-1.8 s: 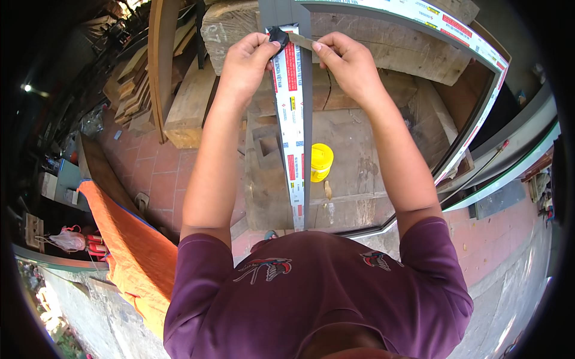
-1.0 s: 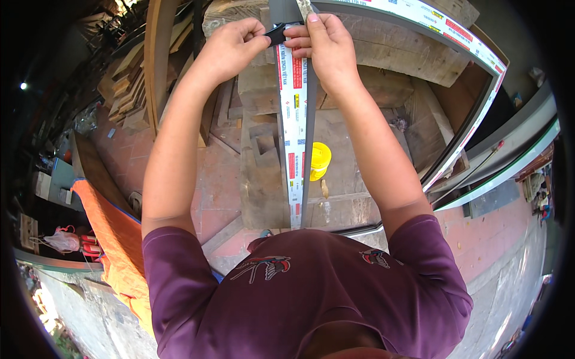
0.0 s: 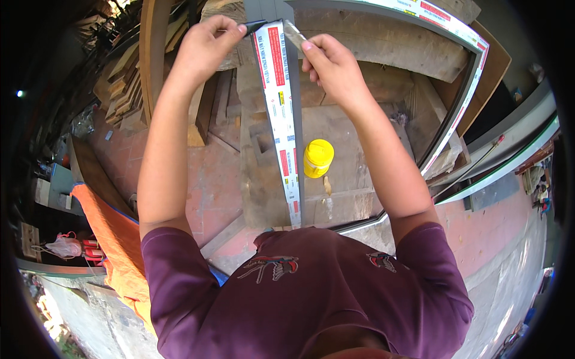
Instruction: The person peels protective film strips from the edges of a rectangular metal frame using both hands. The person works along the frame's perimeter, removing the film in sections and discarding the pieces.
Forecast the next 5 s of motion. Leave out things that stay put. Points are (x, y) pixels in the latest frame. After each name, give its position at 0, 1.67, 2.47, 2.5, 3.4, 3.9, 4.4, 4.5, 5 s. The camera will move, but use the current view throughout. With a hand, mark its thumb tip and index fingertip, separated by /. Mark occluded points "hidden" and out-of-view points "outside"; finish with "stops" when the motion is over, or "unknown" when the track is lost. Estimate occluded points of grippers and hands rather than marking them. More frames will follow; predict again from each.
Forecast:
small metal blade: (295, 35) (271, 25) (348, 13) (349, 15) (384, 136) (386, 149) (373, 152) (367, 153) (339, 157)
black-backed piece of protective film: (254, 26) (263, 36) (236, 73) (229, 76) (297, 79) (278, 72) (203, 50) (197, 96) hidden
left hand: (243, 28)/(235, 36) (260, 50)/(250, 49) (232, 82)/(227, 80) (227, 87)/(222, 85) (279, 79)/(296, 42) (264, 72)/(282, 36) (202, 64)/(197, 65) (196, 102)/(198, 103) (216, 155)/(214, 148)
right hand: (303, 46)/(301, 55) (276, 33)/(280, 33) (353, 16)/(348, 23) (357, 22)/(351, 29) (388, 143)/(381, 150) (389, 156)/(383, 163) (377, 158)/(371, 165) (371, 159)/(365, 167) (344, 164)/(339, 171)

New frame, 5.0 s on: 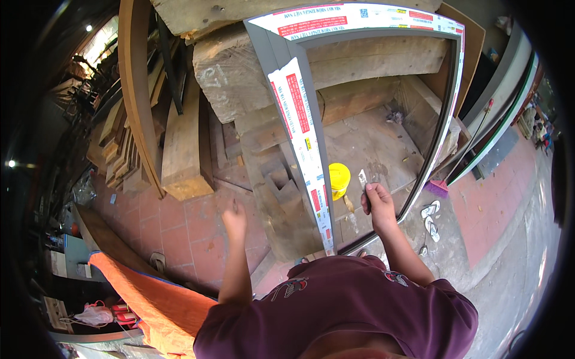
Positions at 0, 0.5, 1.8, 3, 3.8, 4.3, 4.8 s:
small metal blade: (363, 180) (367, 182) (368, 186) (372, 193) (371, 192) (372, 189) (368, 193)
left hand: (239, 203)/(235, 196) (276, 42)/(234, 15) (244, 42)/(220, 30) (256, 38)/(238, 32) (239, 26)/(232, 24) (250, 39)/(236, 33) (270, 33)/(265, 28)
right hand: (369, 185)/(366, 192) (373, 186)/(372, 194) (374, 191)/(371, 194) (378, 198)/(375, 202) (377, 196)/(375, 200) (378, 194)/(376, 197) (374, 198)/(372, 202)

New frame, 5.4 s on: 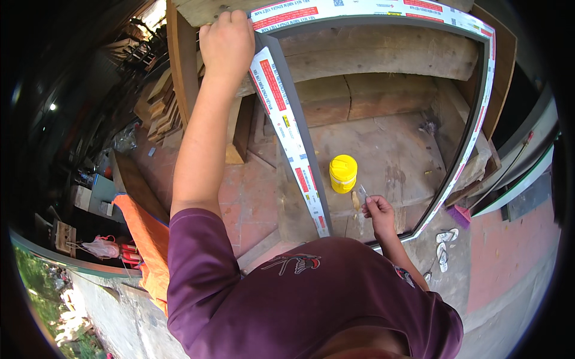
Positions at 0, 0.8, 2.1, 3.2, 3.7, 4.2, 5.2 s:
small metal blade: (364, 192) (300, 185) (282, 37) (278, 34) (280, 31) (284, 35) (292, 3)
red and white piece of protective film: (265, 18) (284, 8) (273, 14) (267, 17) (266, 17) (264, 18) (267, 12)
left hand: (251, 22)/(240, 24) (270, 10)/(267, 16) (263, 13)/(259, 17) (264, 26)/(256, 23) (267, 27)/(259, 21) (263, 25)/(253, 18) (266, 9)/(247, 10)
right hand: (368, 199)/(366, 202) (308, 188)/(309, 188) (289, 41)/(288, 46) (286, 33)/(289, 39) (288, 31)/(288, 36) (292, 36)/(295, 40) (298, 14)/(298, 16)

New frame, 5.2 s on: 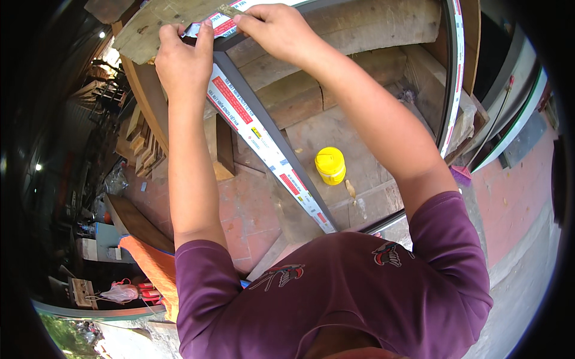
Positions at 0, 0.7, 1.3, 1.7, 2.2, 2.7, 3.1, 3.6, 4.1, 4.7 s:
small metal blade: (228, 12) (224, 17) (220, 22) (221, 19) (226, 25) (223, 21) (240, 33) (225, 22) (226, 23) (237, 27)
left hand: (203, 25)/(185, 32) (198, 26)/(188, 37) (199, 28)/(188, 37) (200, 26)/(189, 36) (193, 29)/(181, 39) (195, 29)/(182, 37) (194, 29)/(181, 37) (194, 27)/(182, 36) (193, 29)/(180, 37) (188, 26)/(178, 34)
right hand: (236, 21)/(239, 22) (232, 23)/(224, 9) (231, 25)/(222, 13) (230, 24)/(220, 14) (238, 30)/(225, 20) (234, 26)/(222, 15) (251, 38)/(236, 27) (238, 28)/(226, 16) (239, 29)/(228, 20) (245, 33)/(234, 21)

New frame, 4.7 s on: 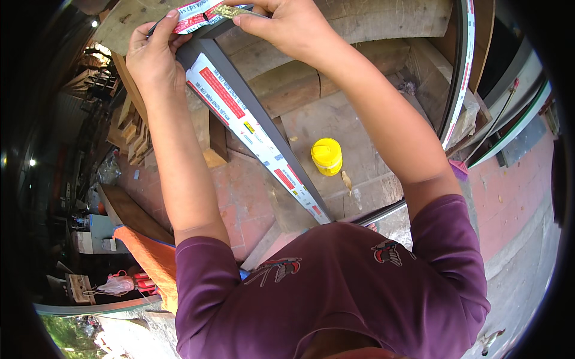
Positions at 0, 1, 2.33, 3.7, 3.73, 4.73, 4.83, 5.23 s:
small metal blade: (227, 12) outside (204, 9) (211, 10) (222, 17) (203, 1) (204, 3) outside
red and white piece of protective film: (189, 18) (190, 21) (185, 24) (188, 24) (187, 25) (187, 20) (188, 21) (154, 41)
left hand: (171, 13)/(161, 21) (173, 14)/(162, 23) (167, 22)/(157, 30) (168, 22)/(158, 29) (166, 23)/(157, 30) (166, 22)/(160, 29) (163, 23)/(158, 29) (132, 46)/(129, 49)
right hand: (236, 18)/(224, 4) (210, 8)/outside (212, 16)/(203, 6) (215, 27)/(207, 16) (216, 32)/(207, 21) (206, 9)/outside (209, 13)/(203, 3) (261, 14)/outside

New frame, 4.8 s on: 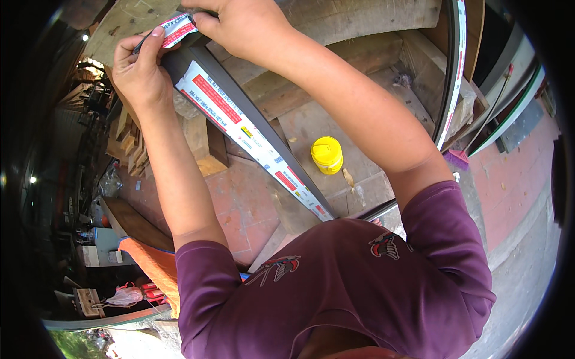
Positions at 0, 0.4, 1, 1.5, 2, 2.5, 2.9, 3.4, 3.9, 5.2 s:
small metal blade: (190, 10) outside (377, 187) (395, 159) (385, 171) (375, 180) (365, 186) (368, 204) (425, 171) hidden
red and white piece of protective film: (176, 30) (142, 52) (253, 81) (235, 41) (217, 47) (256, 178) hidden hidden hidden hidden
left hand: (151, 33)/(146, 40) (121, 59)/(118, 62) (239, 84)/(230, 83) (218, 44)/(213, 36) (195, 45)/(189, 40) (250, 188)/(255, 189) (288, 207)/(284, 209) (296, 225)/(295, 228) (367, 216)/(364, 212) (439, 142)/(437, 136)
right hand: (196, 20)/(190, 10) (249, 17)/outside (374, 190)/(376, 180) (394, 167)/(396, 158) (385, 179)/(387, 170) (376, 188)/(378, 179) (365, 195)/(367, 184) (368, 211)/(371, 201) (431, 175)/(424, 156) (481, 172)/(471, 161)

